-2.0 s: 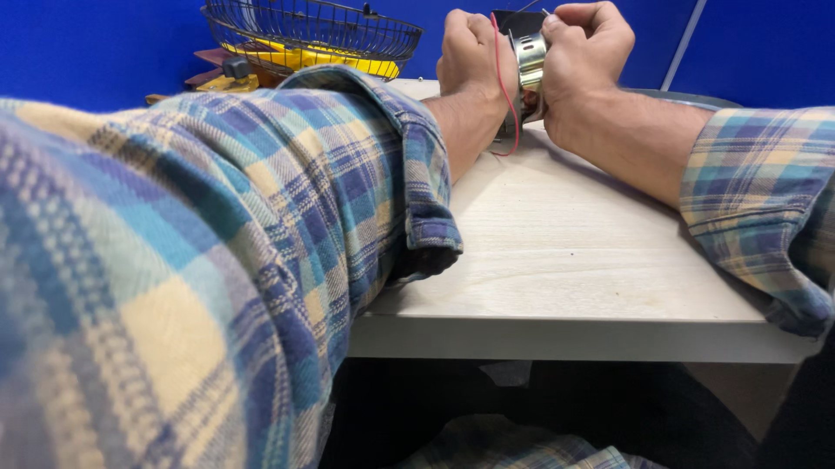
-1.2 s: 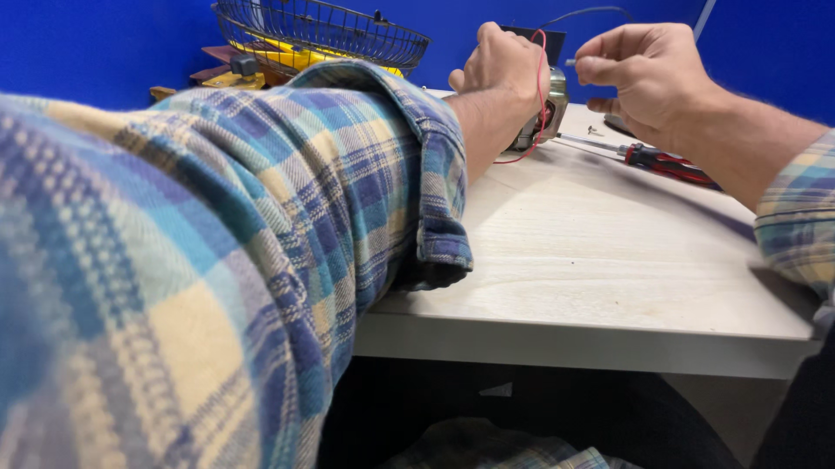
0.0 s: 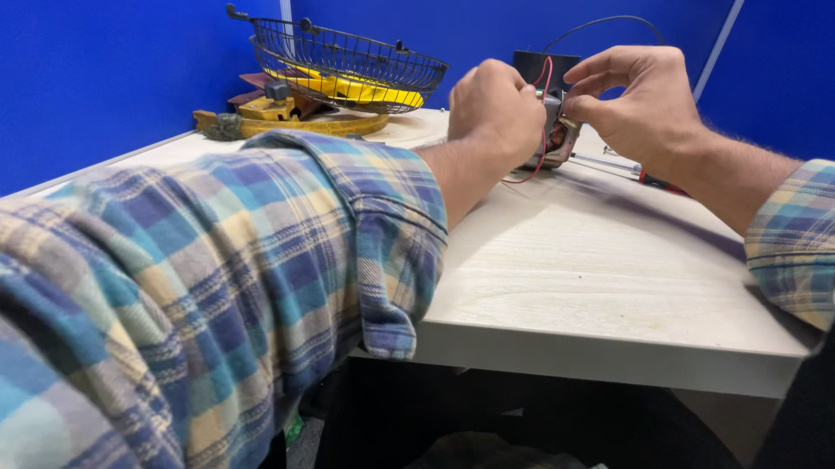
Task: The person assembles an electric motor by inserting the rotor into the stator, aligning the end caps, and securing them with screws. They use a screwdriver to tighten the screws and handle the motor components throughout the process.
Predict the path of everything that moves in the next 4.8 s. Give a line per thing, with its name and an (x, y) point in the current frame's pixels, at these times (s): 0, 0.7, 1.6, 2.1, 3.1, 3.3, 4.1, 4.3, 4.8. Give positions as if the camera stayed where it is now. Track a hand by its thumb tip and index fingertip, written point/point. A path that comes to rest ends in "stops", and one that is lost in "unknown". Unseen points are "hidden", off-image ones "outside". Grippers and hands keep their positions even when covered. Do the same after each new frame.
left hand: (533, 90)/(526, 99) (520, 93)/(518, 99) (553, 107)/(537, 100) (542, 98)/(538, 107) (549, 101)/(537, 101) (546, 95)/(538, 100) (548, 107)/(543, 89) (546, 118)/(544, 119) (552, 119)/(542, 122)
right hand: (569, 108)/(570, 85) (545, 111)/(558, 89) (549, 110)/(569, 92) (561, 110)/(573, 91) stops

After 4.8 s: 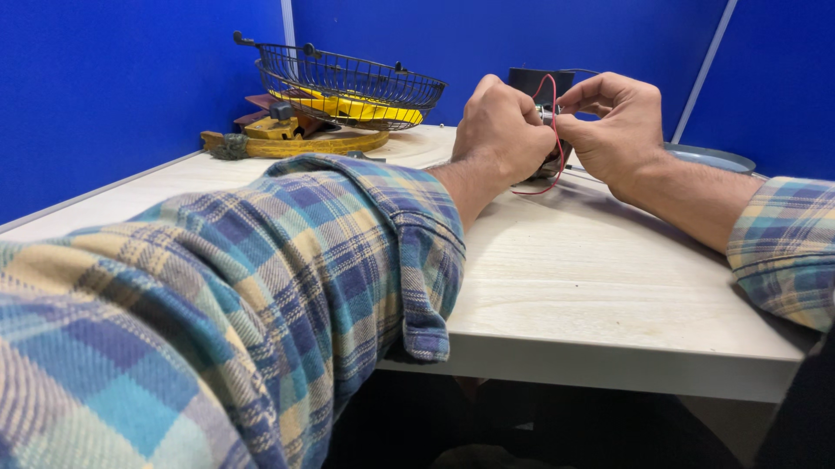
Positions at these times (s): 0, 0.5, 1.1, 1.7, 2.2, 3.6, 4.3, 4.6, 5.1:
metal electric motor with wires: (549, 143) (547, 143) (536, 137) (526, 134) stops
red and black screwdriver: hidden hidden (664, 190) (653, 120) (628, 131) (625, 124) (620, 124) (617, 123) (612, 128)
left hand: (544, 135)/(534, 137) (541, 127)/(530, 125) (530, 130)/(520, 99) (522, 131)/(497, 73) (527, 130)/(515, 109) (521, 135)/(510, 111) stops
right hand: (552, 120)/(562, 106) (554, 125)/(561, 107) (623, 109)/(629, 111) (680, 135)/(672, 125) (657, 128)/(680, 127) (677, 100)/(657, 123) (667, 106)/(658, 116) (666, 108)/(652, 119) (651, 118)/(648, 121)

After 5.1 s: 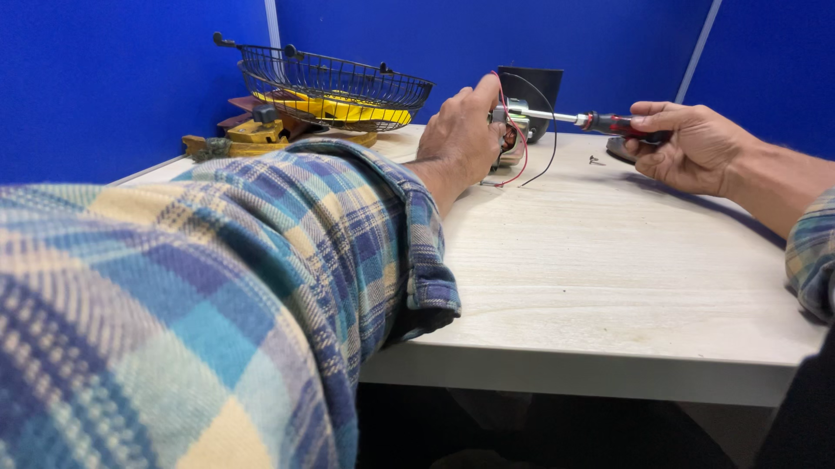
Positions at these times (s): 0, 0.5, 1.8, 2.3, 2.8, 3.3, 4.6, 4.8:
red and black screwdriver: (598, 122) (597, 116) (601, 119) (590, 149) hidden hidden (584, 165) (584, 165)
silver screw: (491, 184) (491, 184) (491, 184) (499, 174) (508, 164) (517, 154) (550, 131) (557, 127)
left hand: (507, 126)/(501, 108) (502, 129)/(494, 118) (484, 119)/(476, 100) (485, 164)/(489, 167) (499, 156)/(504, 152) (508, 139)/(509, 133) (496, 149)/(496, 155) (481, 74)/(457, 71)
right hand: (635, 113)/(632, 116) (642, 104)/(639, 105) (651, 108)/(653, 113) (623, 136)/(623, 139) (541, 116)/(545, 137) (526, 160)/(524, 161) (558, 124)/(562, 117) (567, 121)/(572, 112)

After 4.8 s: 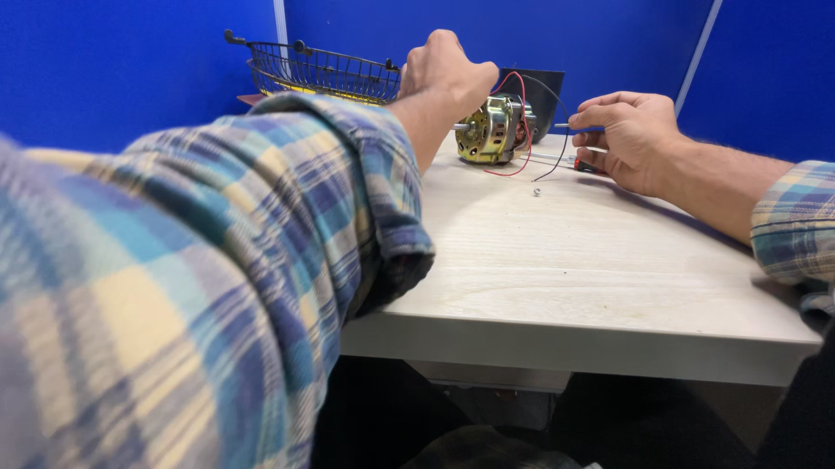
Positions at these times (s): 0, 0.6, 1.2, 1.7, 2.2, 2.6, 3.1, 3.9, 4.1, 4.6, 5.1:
metal electric motor with wires: (493, 129) (518, 127) (544, 125) (544, 128) (544, 129) (533, 107) (528, 120) (543, 138) stops
silver screw: (562, 125) (578, 116) (585, 98) hidden hidden hidden hidden hidden hidden hidden hidden
left hand: (486, 72)/(461, 69) (507, 145)/(504, 85) (523, 157)/(552, 92) (536, 125)/(542, 101) (553, 109)/(552, 94) (549, 206)/(545, 198) (563, 169)/(555, 160) (556, 74)/(550, 56) (558, 76)/(540, 46) (555, 93)/(541, 82) (545, 93)/(539, 82)
right hand: (573, 120)/(578, 110) (592, 109)/(596, 106) (599, 97)/(608, 90) (574, 97)/(583, 90) (557, 104)/(557, 94) (561, 111)/(555, 96) (559, 116)/(559, 99) stops

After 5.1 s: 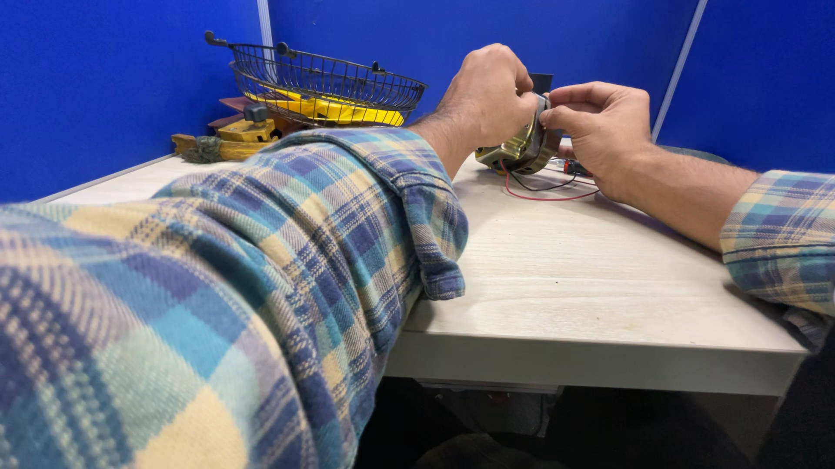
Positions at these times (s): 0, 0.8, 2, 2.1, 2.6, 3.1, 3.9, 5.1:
metal electric motor with wires: (523, 139) (523, 140) (523, 139) (523, 140) (523, 140) (522, 136) (488, 133) (482, 133)
red and black screwdriver: (575, 168) (575, 168) (575, 168) (575, 168) (575, 168) (575, 168) (610, 105) (599, 127)
left hand: (530, 99)/(524, 89) (530, 101)/(525, 93) (529, 104)/(520, 97) (532, 103)/(524, 93) (527, 105)/(521, 103) (532, 116)/(519, 83) (498, 152)/(483, 99) (480, 132)/(480, 98)
right hand: (546, 117)/(546, 101) (545, 117)/(545, 102) (544, 118)/(544, 102) (543, 117)/(543, 102) (542, 116)/(544, 103) (546, 112)/(547, 100) (640, 99)/(641, 106) (631, 117)/(639, 116)

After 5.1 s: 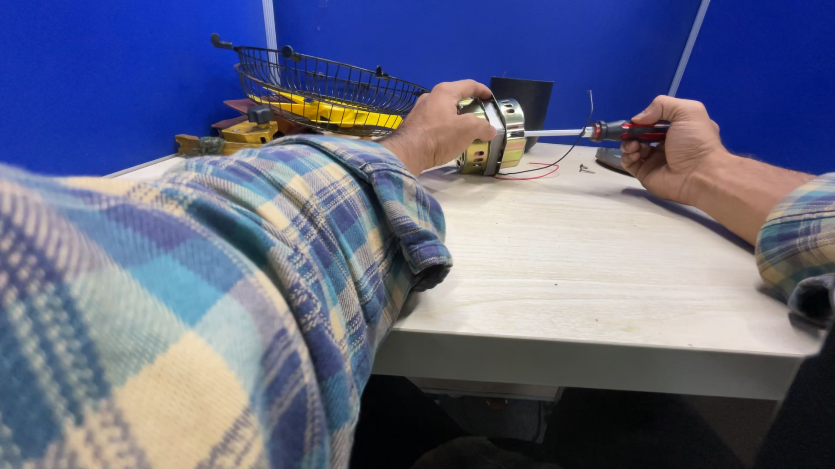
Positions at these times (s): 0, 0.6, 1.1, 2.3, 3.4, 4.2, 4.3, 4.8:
right hand: (641, 120)/(649, 119) (639, 116)/(650, 115) (638, 116)/(648, 115) (631, 107)/(634, 116) (651, 111)/(646, 109) (651, 90)/(642, 107) (642, 88)/(629, 113) (638, 101)/(630, 121)

